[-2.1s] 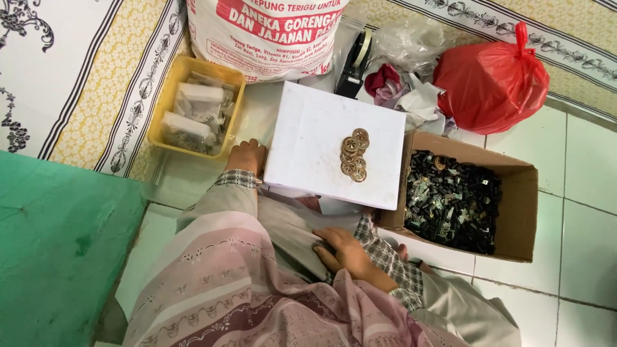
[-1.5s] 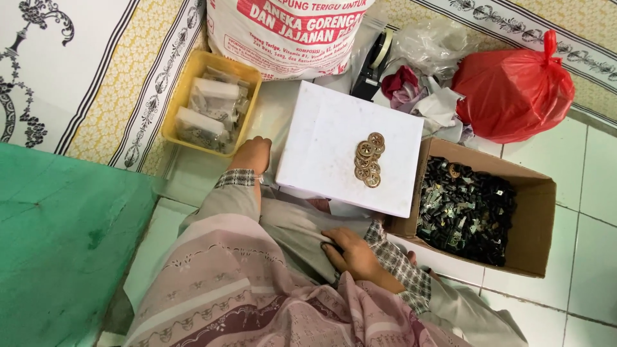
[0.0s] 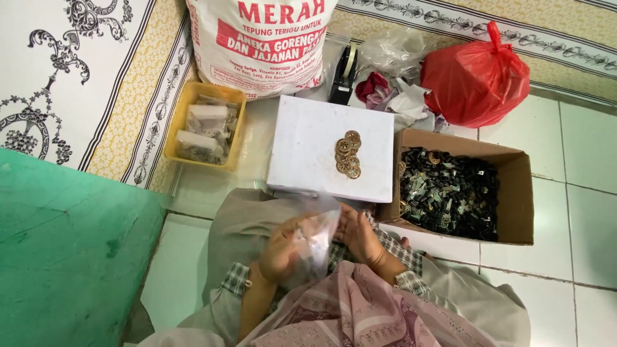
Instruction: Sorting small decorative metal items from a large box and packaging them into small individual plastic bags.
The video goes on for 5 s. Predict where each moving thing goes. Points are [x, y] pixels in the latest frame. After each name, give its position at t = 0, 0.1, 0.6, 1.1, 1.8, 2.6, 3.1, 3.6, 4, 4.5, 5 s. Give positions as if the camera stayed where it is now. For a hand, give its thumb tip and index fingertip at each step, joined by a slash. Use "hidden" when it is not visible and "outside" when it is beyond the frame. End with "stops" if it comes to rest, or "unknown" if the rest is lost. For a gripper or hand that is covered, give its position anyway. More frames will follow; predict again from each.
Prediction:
clear plastic bag: [314, 236] [328, 248] [345, 222] [362, 219] [370, 231] [365, 225] [372, 220] [361, 210] [354, 206] [353, 208] [337, 196]
gold metal disc: hidden hidden hidden hidden hidden hidden hidden hidden hidden [353, 176] [365, 169]
left hand: [307, 241]/[305, 242] [314, 246]/[315, 259] [289, 206]/[311, 207] [307, 212]/[312, 210] [375, 267]/[373, 257] [348, 235]/[348, 234] [352, 234]/[348, 233] [351, 229]/[352, 225] [350, 222]/[357, 224] [335, 212]/[350, 204] [317, 195]/[335, 182]
right hand: [365, 210]/[335, 203] [366, 218]/[333, 208] [399, 222]/[396, 220] [425, 221]/[424, 224] [374, 254]/[376, 253] [382, 240]/[379, 232] [373, 253]/[362, 241] [364, 230]/[367, 234] [349, 239]/[358, 226] [360, 180]/[364, 174] [375, 172]/[375, 169]

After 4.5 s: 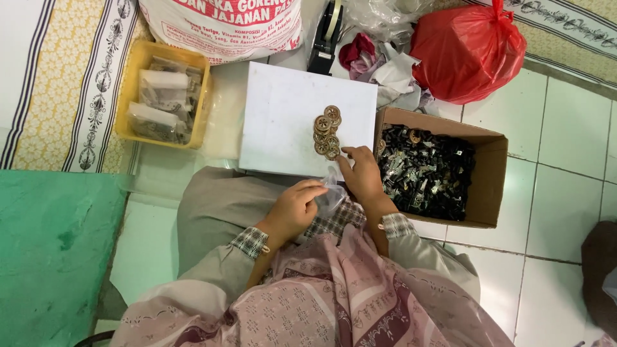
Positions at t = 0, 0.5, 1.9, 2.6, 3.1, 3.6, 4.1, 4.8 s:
clear plastic bag: [330, 193] [310, 190] [289, 209] [309, 192] [303, 194] [292, 184] [311, 185] [303, 206]
gold metal disc: hidden hidden [323, 123] [309, 182] hidden hidden hidden hidden
left hand: [310, 197]/[326, 189] [288, 188]/[308, 175] [276, 222]/[297, 202] [292, 187]/[304, 167] [285, 203]/[306, 183] [278, 187]/[289, 165] [294, 191]/[305, 170] [289, 212]/[304, 193]
right hand: [340, 157]/[344, 150] [355, 157]/[355, 155] [322, 128]/[332, 120] [338, 168]/[341, 161] [323, 129]/[335, 128] [329, 141]/[338, 136] [351, 160]/[349, 160] [323, 146]/[333, 135]

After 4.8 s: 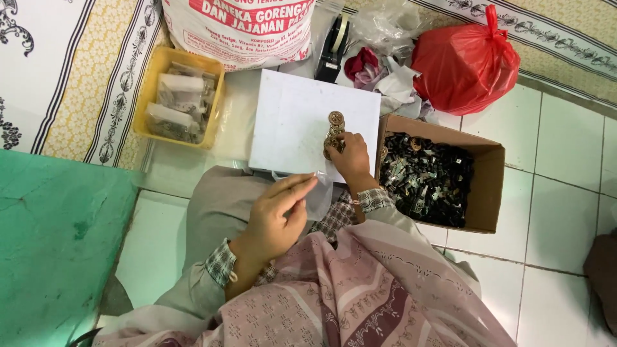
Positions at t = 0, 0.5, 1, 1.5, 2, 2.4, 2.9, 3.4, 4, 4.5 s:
clear plastic bag: [316, 195] [318, 178] [352, 170] [346, 175] [324, 177] [340, 177] [340, 181] [320, 169] [322, 155] [301, 158]
gold metal disc: [334, 146] [338, 164] hidden hidden hidden hidden hidden hidden hidden hidden
left hand: [303, 200]/[318, 181] [306, 182]/[315, 161] [330, 171]/[354, 143] [325, 169]/[345, 143] [309, 170]/[322, 146] [325, 178]/[340, 156] [321, 182]/[341, 157] [309, 169]/[317, 145] [303, 163]/[314, 135] [289, 167]/[297, 140]
right hand: [330, 149]/[340, 138] [343, 170]/[350, 166] [366, 148]/[365, 146] [339, 156]/[338, 151] [363, 152]/[373, 147] [358, 168]/[362, 164] [346, 159]/[349, 141] [351, 154]/[362, 145] [361, 129]/[362, 128] [337, 122]/[348, 117]

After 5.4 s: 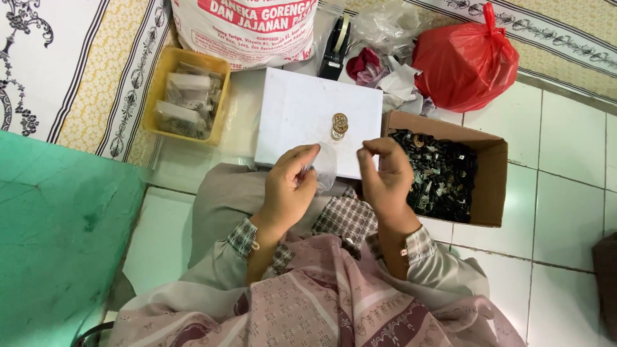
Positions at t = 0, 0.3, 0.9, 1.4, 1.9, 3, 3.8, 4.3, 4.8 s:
clear plastic bag: [324, 168] [320, 168] [308, 173] [325, 185] [347, 185] [322, 174] [359, 183] [323, 185] [318, 183]
gold metal disc: hidden hidden [340, 122] [342, 160] hidden hidden hidden hidden hidden
gold metal disc: hidden hidden hidden [340, 126] [340, 126] [351, 144] hidden hidden hidden
gold metal disc: hidden hidden hidden [337, 134] [337, 134] [337, 134] [337, 134] [336, 136] [356, 153]
left hand: [311, 171]/[318, 148] [305, 173]/[315, 151] [298, 181]/[307, 155] [315, 182]/[323, 157] [334, 190]/[348, 165] [310, 181]/[319, 154] [340, 183]/[358, 158] [305, 191]/[315, 182] [308, 186]/[320, 168]
right hand: [361, 150]/[366, 143] [354, 135]/[356, 135] [338, 125]/[349, 119] [343, 164]/[351, 151] [386, 142]/[386, 138] [356, 147]/[365, 137] [358, 153]/[359, 150] [333, 139]/[344, 130] [361, 153]/[369, 147]

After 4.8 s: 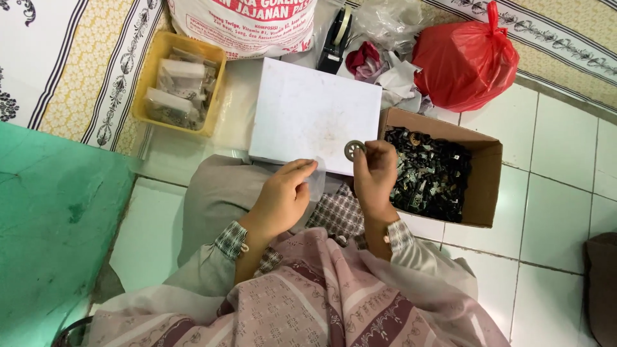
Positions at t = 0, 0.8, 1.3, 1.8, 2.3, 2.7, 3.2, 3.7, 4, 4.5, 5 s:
clear plastic bag: [315, 180] [342, 185] [354, 238] [368, 230] [376, 241] [380, 231] [375, 223] [369, 213] [374, 237] [368, 196] [348, 103]
left hand: [304, 183]/[317, 165] [323, 183]/[331, 161] [344, 218]/[345, 220] [342, 205]/[344, 210] [345, 216]/[346, 222] [343, 215]/[342, 219] [341, 205]/[342, 213] [346, 222]/[348, 213] [362, 225]/[362, 229] [354, 177]/[357, 179] [336, 117]/[339, 113]
right hand: [359, 150]/[368, 145] [352, 204]/[355, 201] [373, 255]/[378, 255] [447, 250]/[451, 237] [407, 231]/[394, 211] [411, 224]/[403, 205] [447, 192]/[445, 186] [391, 216]/[391, 212] [389, 237]/[386, 238] [398, 180]/[394, 179] [370, 127]/[366, 127]

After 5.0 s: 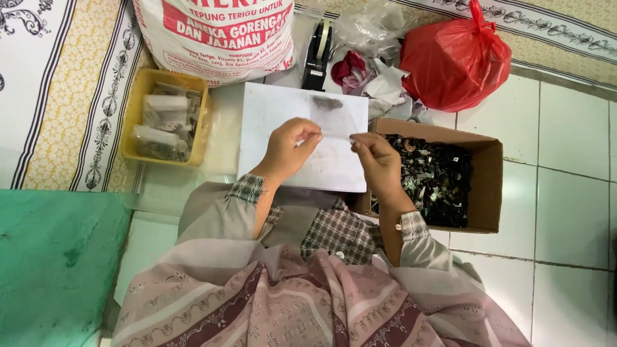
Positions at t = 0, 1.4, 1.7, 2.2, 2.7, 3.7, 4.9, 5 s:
clear plastic bag: [330, 120] [322, 146] [322, 146] [321, 149] [324, 149] [323, 159] stops
left hand: [318, 136]/[321, 132] [308, 188]/[307, 187] [308, 185]/[308, 186] [306, 185]/[309, 185] [306, 177]/[307, 181] [312, 192]/[308, 193] [308, 182]/[311, 179] [306, 178]/[310, 178]
right hand: [355, 142]/[351, 142] [332, 186]/[337, 182] [329, 195]/[328, 189] [333, 190]/[330, 187] [335, 186]/[335, 181] [334, 198]/[332, 195] [333, 188]/[332, 182] [334, 185]/[335, 176]

